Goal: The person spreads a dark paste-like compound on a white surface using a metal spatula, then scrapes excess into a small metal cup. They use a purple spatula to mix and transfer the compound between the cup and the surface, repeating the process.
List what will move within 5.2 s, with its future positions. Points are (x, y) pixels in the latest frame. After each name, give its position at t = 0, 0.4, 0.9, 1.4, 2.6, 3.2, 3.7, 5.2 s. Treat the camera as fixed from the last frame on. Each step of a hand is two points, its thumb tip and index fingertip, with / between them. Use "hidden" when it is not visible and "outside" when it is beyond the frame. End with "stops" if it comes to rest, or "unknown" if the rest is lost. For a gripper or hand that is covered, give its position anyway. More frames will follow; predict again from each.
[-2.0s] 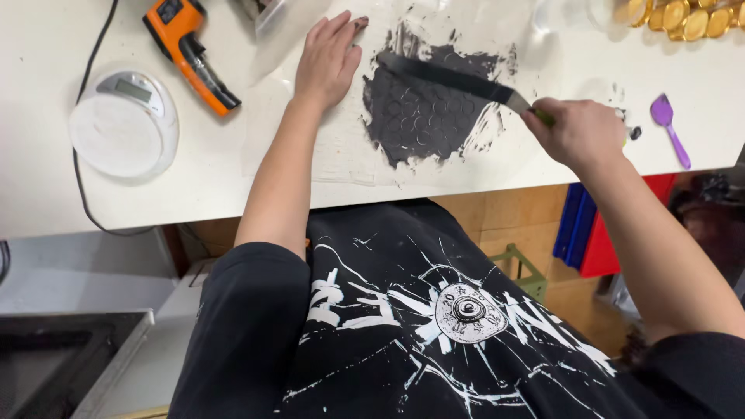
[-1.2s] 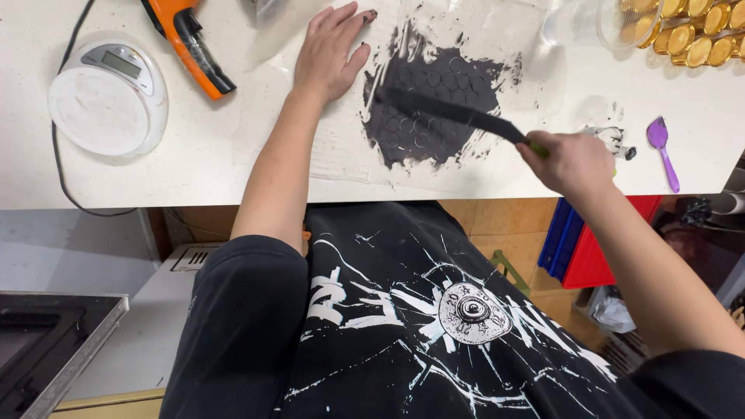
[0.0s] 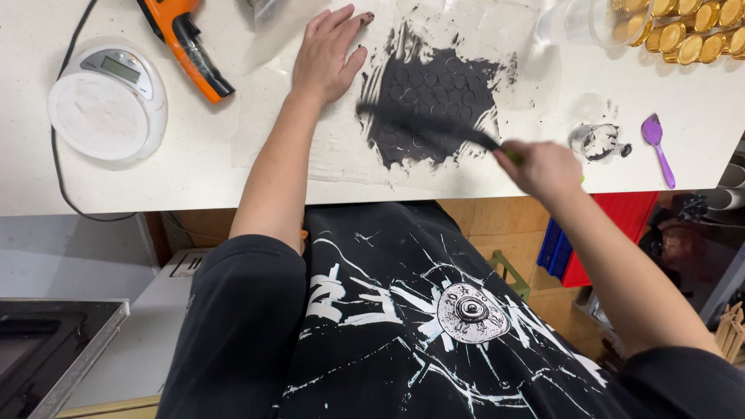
metal offset spatula with green handle: (468, 134) (467, 132) (494, 107) (488, 123) (469, 143) (483, 133) (486, 123) (504, 150)
right hand: (497, 160)/(506, 159) (495, 157)/(504, 156) (522, 135)/(529, 136) (517, 150)/(527, 148) (499, 168)/(509, 166) (509, 157)/(517, 153) (508, 150)/(516, 148) (519, 189)/(510, 193)

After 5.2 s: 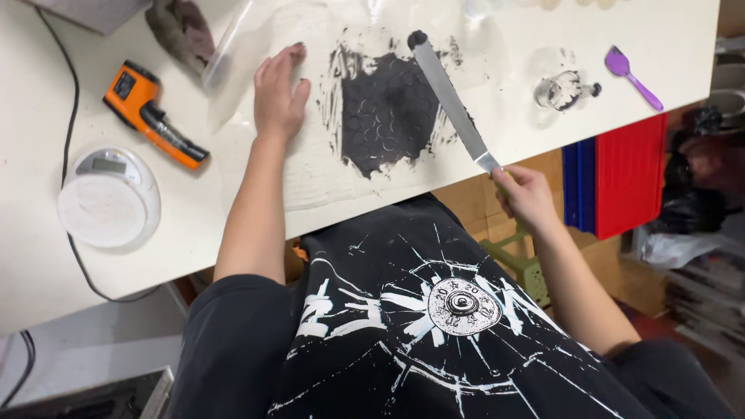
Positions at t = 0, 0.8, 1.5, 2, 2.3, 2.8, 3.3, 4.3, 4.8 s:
metal offset spatula with green handle: (471, 140) (620, 192) (652, 183) (651, 172) (648, 173) (641, 170) (638, 166) (611, 152) (619, 179)
left hand: (307, 84)/(297, 50) (582, 153)/(586, 113) (576, 150)/(563, 113) (551, 129)/(554, 126) (550, 132)/(555, 127) (579, 153)/(577, 123) (551, 136)/(549, 130) (652, 181)/(653, 135) (626, 177)/(616, 140)
right hand: (496, 173)/(490, 179) (651, 221)/(640, 224) (694, 205)/(682, 212) (697, 195)/(686, 204) (690, 193)/(683, 204) (684, 193)/(678, 202) (687, 188)/(663, 200) (639, 172)/(624, 207) (650, 195)/(645, 230)

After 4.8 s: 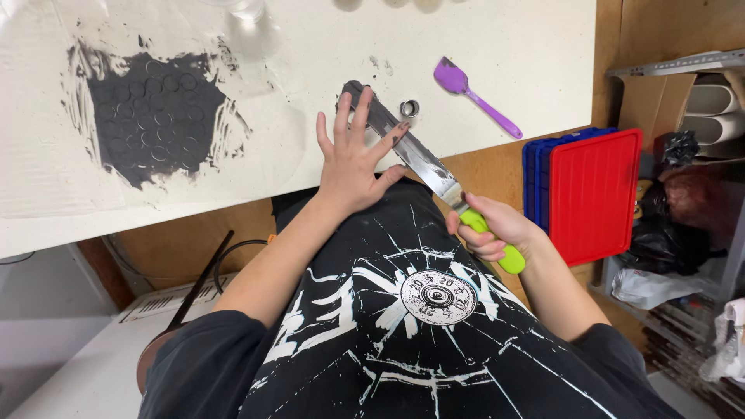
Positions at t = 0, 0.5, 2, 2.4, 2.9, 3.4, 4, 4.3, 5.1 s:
metal offset spatula with green handle: (433, 175) (441, 179) (424, 190) (420, 185) (432, 173) (444, 152) (435, 159) (425, 160) (391, 112)
left hand: (408, 168)/(406, 128) (394, 158)/(389, 117) (317, 98)/(359, 84) (342, 122)/(364, 105) (346, 130)/(342, 114) (354, 131)/(351, 107) (358, 133)/(356, 115) (353, 135)/(347, 123) (379, 122)/(384, 106)
right hand: (467, 194)/(457, 231) (481, 198)/(468, 239) (467, 217)/(457, 240) (465, 204)/(456, 231) (464, 204)/(463, 212) (466, 195)/(480, 177) (462, 199)/(473, 183) (458, 194)/(451, 197) (420, 153)/(395, 167)

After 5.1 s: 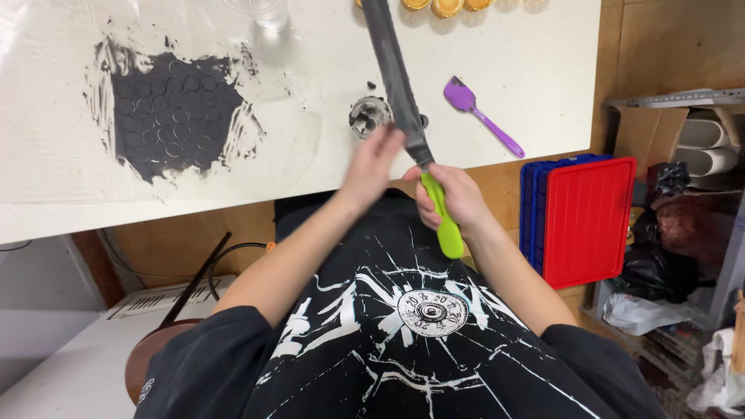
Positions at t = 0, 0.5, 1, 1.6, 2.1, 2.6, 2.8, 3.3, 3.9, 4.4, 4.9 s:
metal offset spatula with green handle: (410, 126) (523, 152) (493, 179) (474, 159) (464, 124) (453, 128) (406, 135) (366, 155) (375, 179) (369, 189) (365, 198)
purple silicone spatula: (481, 116) (481, 116) (481, 116) (481, 116) (481, 116) (481, 116) (481, 116) (480, 113) (412, 176) (416, 164) (420, 149)
left hand: (398, 134)/(402, 120) (363, 84)/(368, 79) (361, 109)/(363, 106) (364, 107)/(374, 91) (378, 125)/(373, 119) (432, 160)/(430, 163) (434, 175)/(443, 176) (402, 180)/(406, 167) (392, 217)/(393, 208) (377, 241)/(378, 231) (365, 257)/(368, 240)
right hand: (435, 166)/(410, 179) (505, 202)/(478, 197) (476, 222)/(453, 213) (461, 200)/(436, 194) (461, 161)/(431, 171) (455, 174)/(436, 194) (436, 191)/(414, 201) (486, 129)/(494, 124) (418, 180)/(430, 195) (424, 166)/(431, 185) (427, 153)/(446, 177)

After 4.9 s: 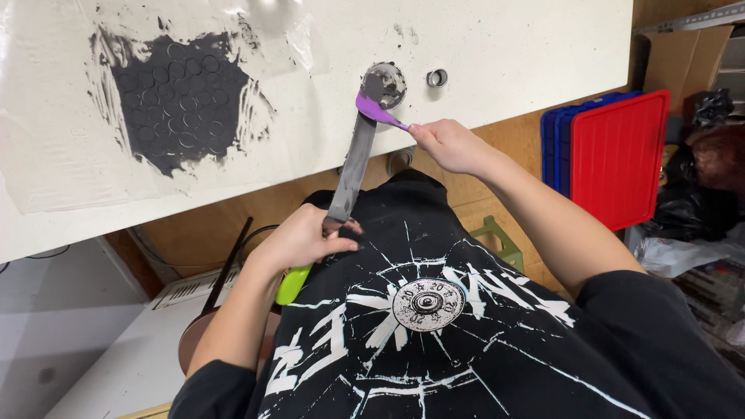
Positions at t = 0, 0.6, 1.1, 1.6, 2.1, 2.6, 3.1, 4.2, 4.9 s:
metal offset spatula with green handle: (348, 189) (337, 197) (315, 186) (341, 106) (325, 100) (323, 95) (328, 66) (339, 66) (325, 123)
purple silicone spatula: (403, 126) (401, 115) (406, 126) (407, 127) (403, 139) (405, 141) (402, 141) (428, 147) (426, 116)
small paste-smeared cup: (385, 85) (385, 85) (385, 85) (385, 85) (379, 98) (364, 100) (363, 106) (365, 103) (361, 110)
left hand: (355, 252)/(357, 233) (342, 258)/(344, 240) (337, 239)/(340, 215) (369, 140)/(375, 141) (357, 111)/(364, 113) (363, 115)/(357, 123) (349, 94)/(346, 84) (361, 102)/(353, 104) (345, 160)/(348, 147)
right hand: (411, 128)/(436, 152) (408, 116)/(431, 142) (412, 116)/(424, 151) (413, 116)/(413, 150) (407, 128)/(409, 159) (407, 128)/(410, 160) (406, 131)/(411, 163) (433, 148)/(441, 175) (433, 123)/(435, 139)

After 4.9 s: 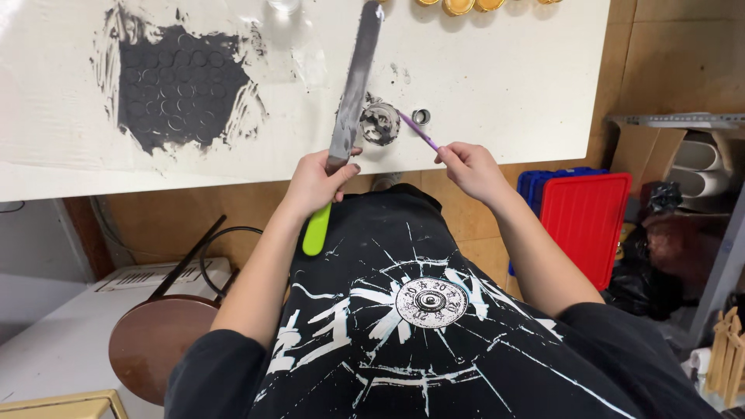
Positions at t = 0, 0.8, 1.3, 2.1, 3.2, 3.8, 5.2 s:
metal offset spatula with green handle: (345, 130) (343, 179) (355, 192) (346, 180) (353, 175) (364, 154) (349, 103)
purple silicone spatula: (433, 144) (491, 108) (499, 114) (506, 109) (457, 131) (426, 162) (438, 144)
left hand: (357, 168)/(360, 157) (333, 206)/(329, 220) (339, 221)/(327, 229) (336, 206)/(324, 218) (351, 194)/(340, 201) (348, 216)/(336, 195) (368, 129)/(360, 132)
right hand: (441, 150)/(438, 165) (483, 112)/(499, 108) (491, 117)/(509, 114) (495, 114)/(515, 109) (445, 133)/(464, 133) (421, 166)/(435, 160) (454, 155)/(431, 141)

